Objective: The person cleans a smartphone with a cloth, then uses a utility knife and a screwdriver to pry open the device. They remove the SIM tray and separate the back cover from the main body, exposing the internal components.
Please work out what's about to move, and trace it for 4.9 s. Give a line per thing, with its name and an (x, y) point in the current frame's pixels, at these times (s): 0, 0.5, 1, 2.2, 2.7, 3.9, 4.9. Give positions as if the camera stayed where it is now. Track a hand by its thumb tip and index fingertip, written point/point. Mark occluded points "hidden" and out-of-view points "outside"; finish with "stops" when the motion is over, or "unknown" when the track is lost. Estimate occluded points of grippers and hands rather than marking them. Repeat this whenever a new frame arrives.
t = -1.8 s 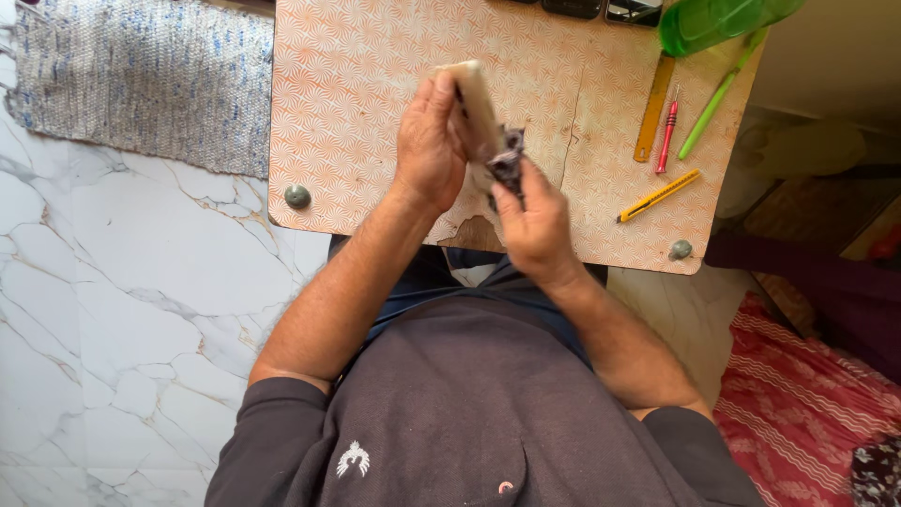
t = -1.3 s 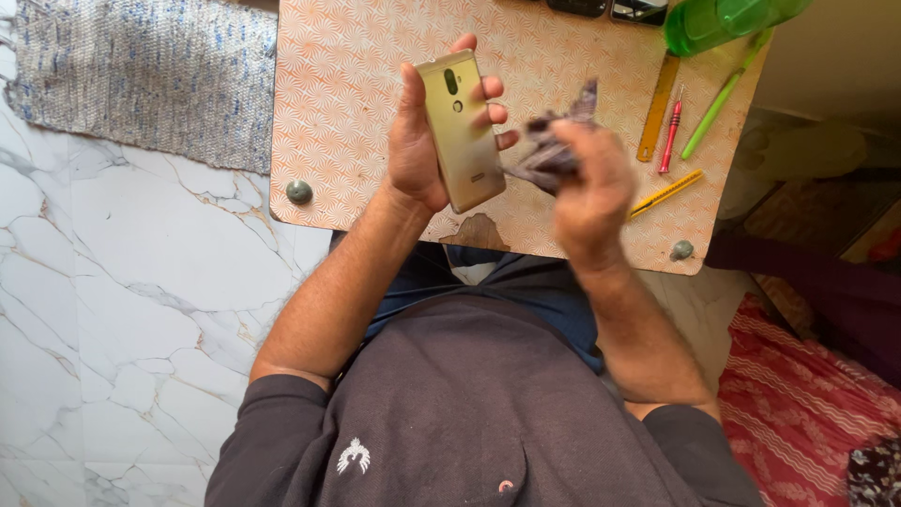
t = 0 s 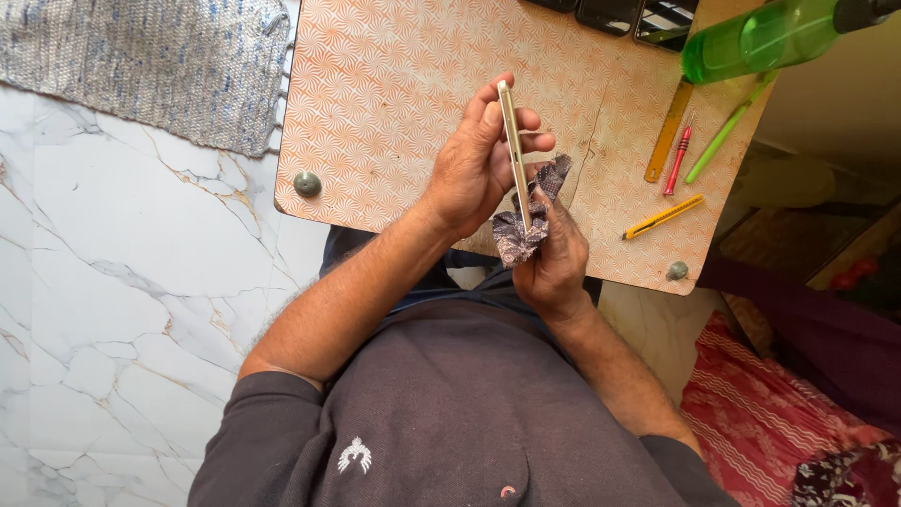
gold and white smartphone: (515, 155) (543, 166) (540, 183) (532, 168) (519, 176) (512, 174) (534, 175)
dark patterned cloth: (525, 221) (577, 232) (570, 253) (562, 232) (528, 268) (518, 267) (558, 225)
left hand: (493, 98)/(512, 67) (512, 147)/(512, 88) (513, 146)/(512, 100) (520, 181)/(524, 145) (505, 151)/(531, 125) (497, 144)/(531, 127) (507, 136)/(514, 90)
right hand: (519, 224)/(537, 188) (590, 197)/(555, 198) (576, 217)/(533, 208) (551, 203)/(546, 193) (528, 249)/(544, 223) (515, 248)/(532, 220) (567, 190)/(530, 197)

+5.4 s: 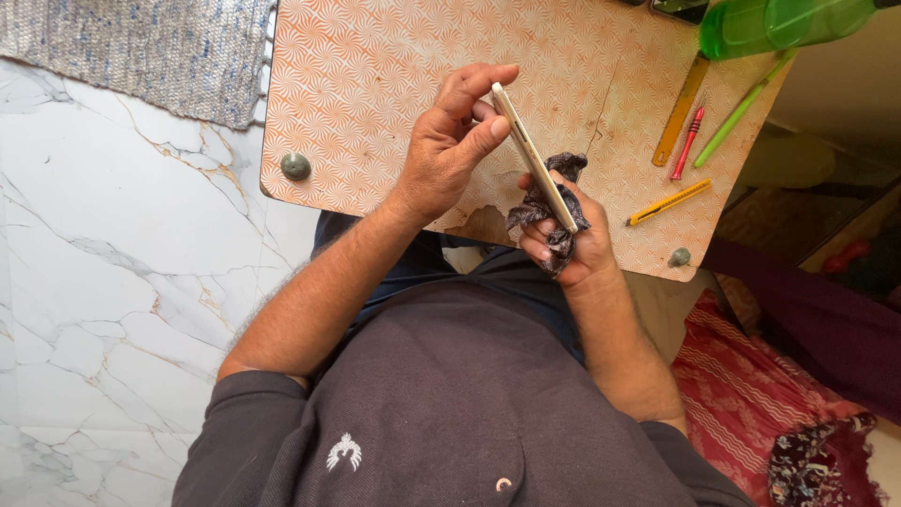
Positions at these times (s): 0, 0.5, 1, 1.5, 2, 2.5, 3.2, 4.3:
gold and white smartphone: (536, 158) (542, 164) (558, 193) (550, 189) (551, 186) (551, 186) (550, 185) (468, 120)
dark patterned cloth: (553, 211) (554, 224) (565, 252) (554, 243) (556, 243) (556, 244) (553, 240) (511, 19)
left hand: (511, 125)/(516, 69) (520, 131)/(526, 75) (538, 147)/(556, 102) (533, 149)/(550, 96) (536, 144)/(551, 90) (534, 143)/(551, 94) (535, 145)/(550, 93) (464, 95)/(491, 72)
right hand: (562, 173)/(526, 181) (567, 186)/(533, 196) (582, 216)/(551, 225) (572, 206)/(541, 215) (575, 206)/(543, 216) (574, 208)/(543, 218) (571, 205)/(541, 216) (613, 79)/(628, 44)

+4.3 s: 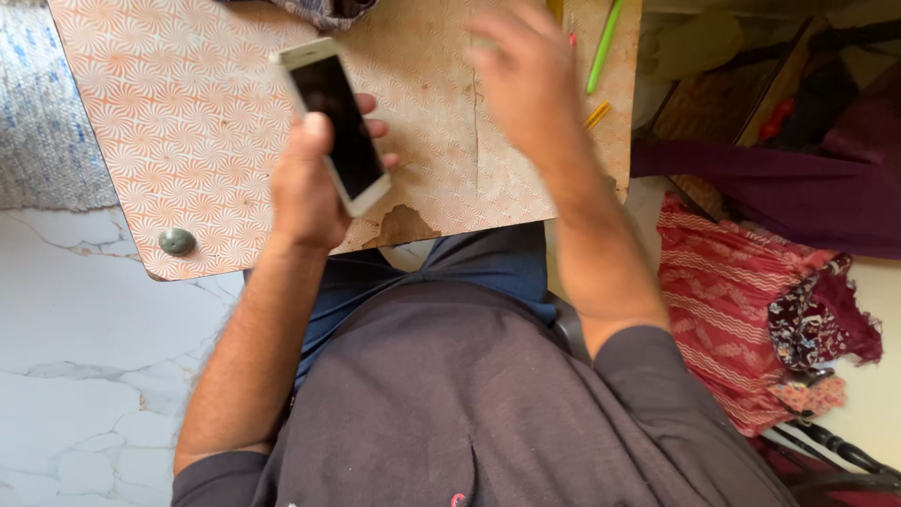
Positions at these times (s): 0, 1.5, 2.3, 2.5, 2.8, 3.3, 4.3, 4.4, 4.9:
gold and white smartphone: (335, 127) (386, 138) (379, 140) (391, 144) (407, 140) (420, 137) (426, 133) stops
yellow utility knife: (597, 115) (515, 108) (525, 155) (519, 151) (514, 164) (486, 164) (483, 172) (481, 174) (501, 161)
left hand: (314, 105)/(340, 67) (438, 163)/(356, 50) (398, 142)/(351, 53) (433, 163)/(356, 55) (456, 147)/(354, 54) (463, 143)/(364, 53) (473, 141)/(364, 54) (473, 143)/(366, 54) (481, 138)/(366, 52)
right hand: (457, 33)/outside (497, 139)/(485, 120) (532, 155)/(504, 136) (512, 165)/(502, 131) (489, 163)/(489, 136) (447, 151)/(448, 131) (447, 155)/(446, 134) (447, 156)/(446, 138) (462, 150)/(465, 130)

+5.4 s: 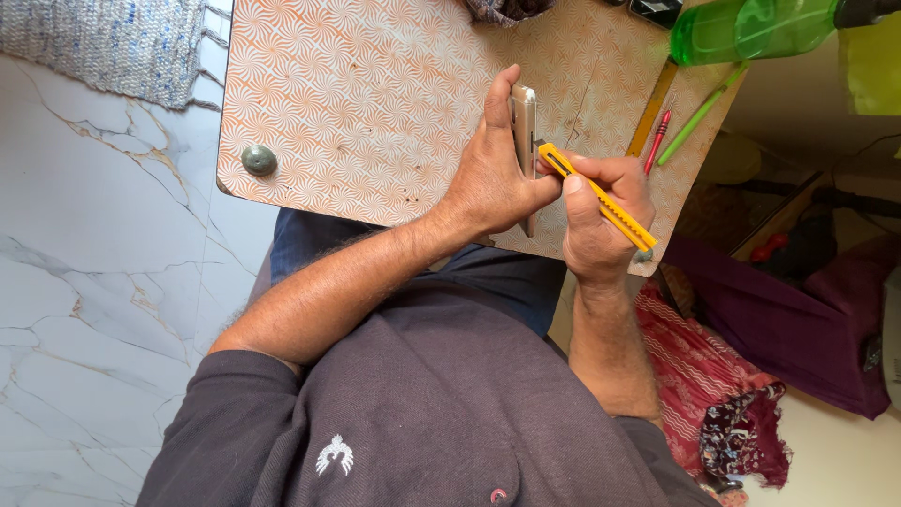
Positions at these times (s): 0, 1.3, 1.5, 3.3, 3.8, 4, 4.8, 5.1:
yellow utility knife: (597, 196) (604, 172) (597, 166) (609, 162) stops
right hand: (576, 177)/(582, 166) (587, 162)/(582, 150) (585, 159)/(575, 148) (557, 133)/(539, 111) (551, 129)/(531, 104) (561, 128)/(539, 105) (561, 143)/(539, 127) (549, 149)/(538, 126)

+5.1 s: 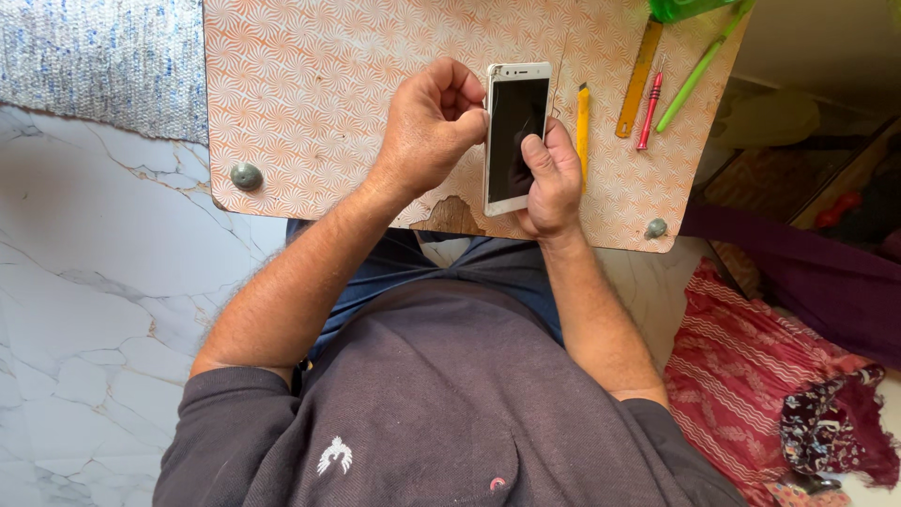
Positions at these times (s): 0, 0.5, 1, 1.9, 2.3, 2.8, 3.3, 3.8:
gold and white smartphone: (517, 138) (513, 136) (506, 135) (499, 135) (508, 132) (510, 126) (505, 134) (468, 142)
black SIM tray: hidden (476, 113) (466, 112) (462, 109) (459, 108) (341, 48) (336, 53) (336, 53)
left hand: (485, 109)/(479, 98) (441, 91)/(460, 95) (466, 97)/(466, 108) (463, 97)/(464, 107) (449, 89)/(452, 97) (324, 29)/(321, 35) (469, 97)/(453, 91) (465, 86)/(486, 90)
right hand: (529, 129)/(517, 107) (526, 127)/(515, 108) (517, 126)/(506, 107) (510, 123)/(500, 104) (519, 118)/(507, 103) (520, 116)/(509, 100) (517, 143)/(509, 106) (505, 151)/(482, 140)

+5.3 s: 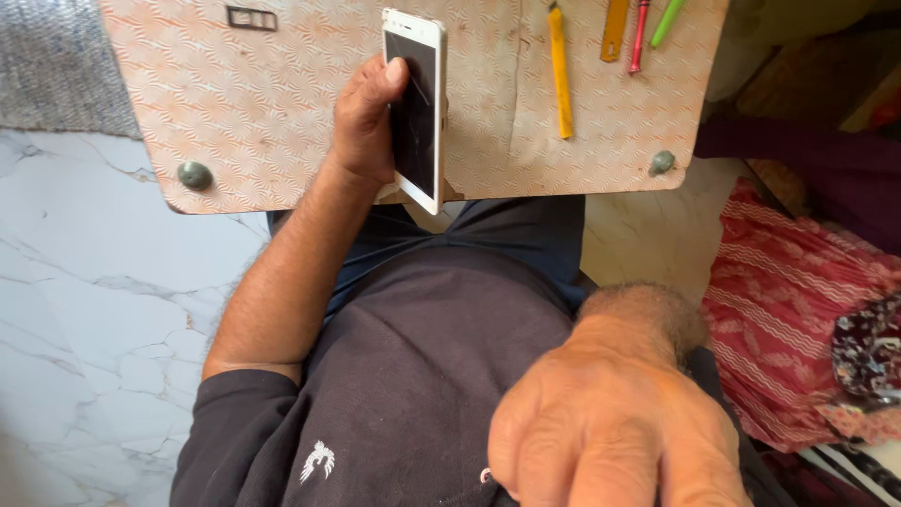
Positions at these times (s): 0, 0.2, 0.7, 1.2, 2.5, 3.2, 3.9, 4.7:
gold and white smartphone: (415, 111) (419, 108) (424, 99) (427, 103) (433, 106) (446, 87) (461, 80) (461, 99)
red precision screwdriver: (639, 34) (639, 34) (637, 65) (634, 101) (535, 141) (628, 29) stops
left hand: (398, 62)/(435, 77) (402, 61)/(438, 74) (434, 76)/(451, 25) (422, 89)/(457, 48) (437, 89)/(462, 42) (435, 59)/(457, 18) (446, 78)/(406, 13) (443, 89)/(414, 63)
right hand: outside (722, 497)/outside outside (599, 136)/(575, 101) (502, 146)/(499, 110) (585, 48)/outside (478, 167)/(457, 37) (477, 166)/(459, 55)

